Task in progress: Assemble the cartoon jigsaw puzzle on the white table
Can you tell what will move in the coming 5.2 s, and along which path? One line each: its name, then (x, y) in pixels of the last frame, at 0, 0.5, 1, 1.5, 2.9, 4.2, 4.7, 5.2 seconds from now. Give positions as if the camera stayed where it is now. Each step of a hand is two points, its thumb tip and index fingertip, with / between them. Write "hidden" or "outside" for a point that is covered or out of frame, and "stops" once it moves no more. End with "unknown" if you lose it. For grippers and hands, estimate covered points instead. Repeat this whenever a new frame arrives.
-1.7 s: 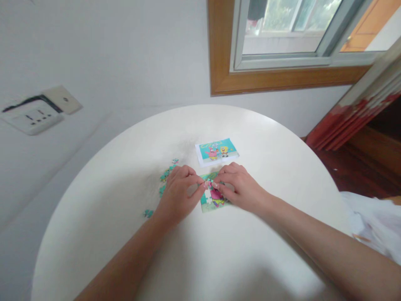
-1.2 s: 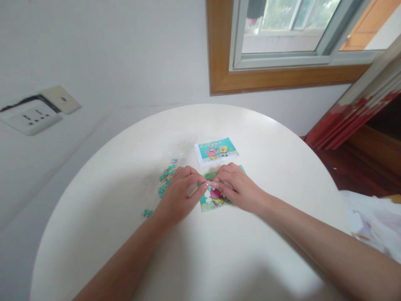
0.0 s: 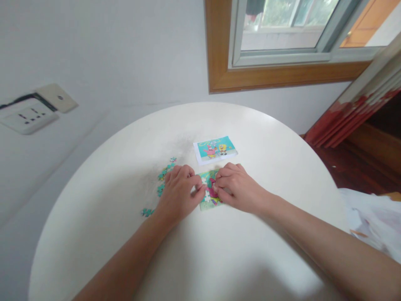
left hand: (201, 186)/(199, 189) (195, 174)/(191, 179) (195, 176)/(192, 179) (199, 185)/(196, 181) (142, 157)/(154, 158) (125, 155)/(141, 154) stops
right hand: (216, 190)/(219, 196) (216, 193)/(207, 189) (216, 192)/(207, 190) (225, 181)/(213, 176) (177, 160)/(171, 157) (183, 162)/(177, 163) (185, 168)/(179, 169) (193, 163)/(184, 165)

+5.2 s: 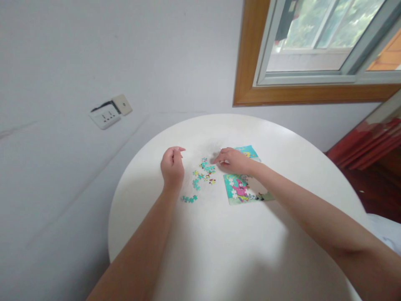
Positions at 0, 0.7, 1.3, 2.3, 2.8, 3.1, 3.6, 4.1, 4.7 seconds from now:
teal and white patterned puzzle piece: hidden hidden hidden (207, 160) (208, 160) (233, 164) (247, 175) (248, 178) (249, 185)
left hand: (176, 150)/(184, 151) (177, 150)/(184, 151) (177, 150)/(185, 151) (188, 153)/(194, 155) (203, 164)/(205, 162) (220, 171)/(225, 165) (230, 182)/(234, 180) (230, 181)/(231, 177) (231, 183)/(235, 180)
right hand: (222, 164)/(213, 165) (206, 176)/(202, 175) (213, 159)/(208, 158) (210, 161)/(206, 159) (212, 162)/(207, 160) (237, 165)/(230, 161) (248, 177)/(247, 177) (250, 178)/(246, 178) (249, 184)/(249, 186)

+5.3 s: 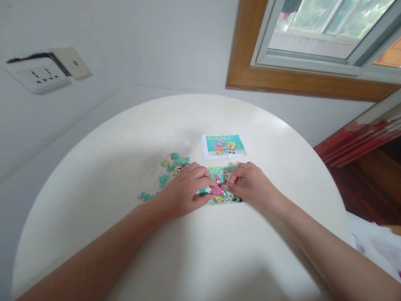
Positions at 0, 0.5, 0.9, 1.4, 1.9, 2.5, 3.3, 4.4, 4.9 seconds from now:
left hand: (210, 194)/(217, 189) (210, 194)/(217, 189) (210, 194)/(219, 189) (210, 195)/(218, 189) (210, 194)/(219, 188) (190, 166)/(200, 162) (163, 160)/(167, 156) (166, 157)/(170, 155) (162, 178)/(164, 174)
right hand: (228, 185)/(230, 188) (227, 188)/(231, 189) (231, 177)/(235, 184) (229, 183)/(238, 195) (231, 177)/(237, 190) (238, 162)/(236, 175) stops

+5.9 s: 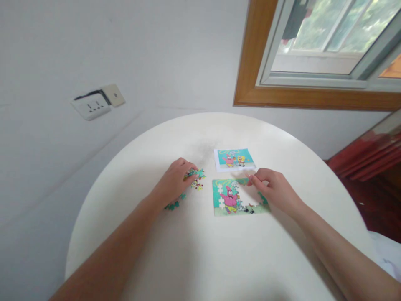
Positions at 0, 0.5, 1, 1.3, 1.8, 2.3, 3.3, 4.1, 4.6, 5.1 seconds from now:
left hand: (195, 175)/(197, 171) (184, 169)/(189, 166) (190, 173)/(189, 170) (190, 172)/(189, 172) (191, 176)/(192, 169) (187, 183)/(186, 177) (187, 188)/(187, 177) (187, 177)/(185, 174) (188, 176)/(184, 175) (187, 179)/(185, 182)
right hand: (248, 175)/(247, 188) (249, 176)/(247, 187) (248, 176)/(247, 187) (249, 176)/(248, 188) (249, 176)/(247, 188) (248, 177)/(248, 189) (248, 177)/(248, 188) (248, 177)/(248, 189) (248, 177)/(247, 189) (204, 189)/(201, 184)

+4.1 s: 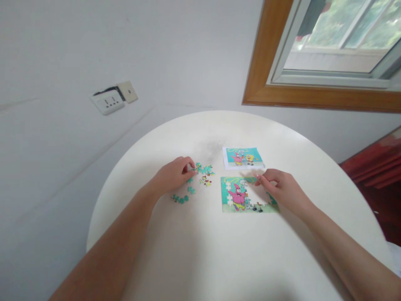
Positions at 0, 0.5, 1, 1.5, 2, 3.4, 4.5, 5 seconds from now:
yellow and teal puzzle piece: hidden hidden hidden hidden hidden (195, 172) (258, 181) (259, 178)
left hand: (196, 172)/(194, 170) (197, 172)/(194, 171) (196, 174)/(195, 178) (194, 169)/(194, 168) (194, 170)/(196, 170) (185, 171)/(189, 168) (229, 187)/(239, 184) (250, 221)/(251, 194)
right hand: (258, 176)/(257, 188) (258, 176)/(256, 187) (213, 185)/(210, 180) (208, 184)/(207, 179) (211, 187)/(209, 184) (196, 173)/(193, 171) (259, 177)/(257, 177) (262, 175)/(260, 176)

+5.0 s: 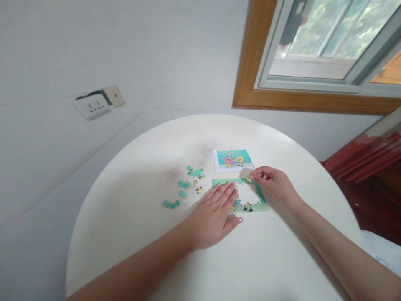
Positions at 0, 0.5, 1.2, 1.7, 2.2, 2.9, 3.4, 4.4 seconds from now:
yellow and teal puzzle piece: (249, 179) (210, 170) hidden hidden (210, 169) stops
dark multicolored puzzle piece: (194, 182) (194, 182) (203, 177) (208, 176) (214, 174) (241, 184) (239, 185) (240, 189)
left hand: (241, 221)/(241, 195) (240, 217)/(240, 195) (239, 215)/(239, 194) (208, 181)/(216, 177) (209, 176)/(210, 178) (231, 202)/(236, 202) (230, 202)/(235, 202) (234, 200)/(236, 200)
right hand: (252, 176)/(250, 178) (213, 166)/(211, 168) (208, 177)/(206, 177) (212, 177)/(211, 176) (217, 174)/(215, 174) (241, 183)/(246, 190) (242, 185)/(244, 189) (239, 189)/(242, 193)

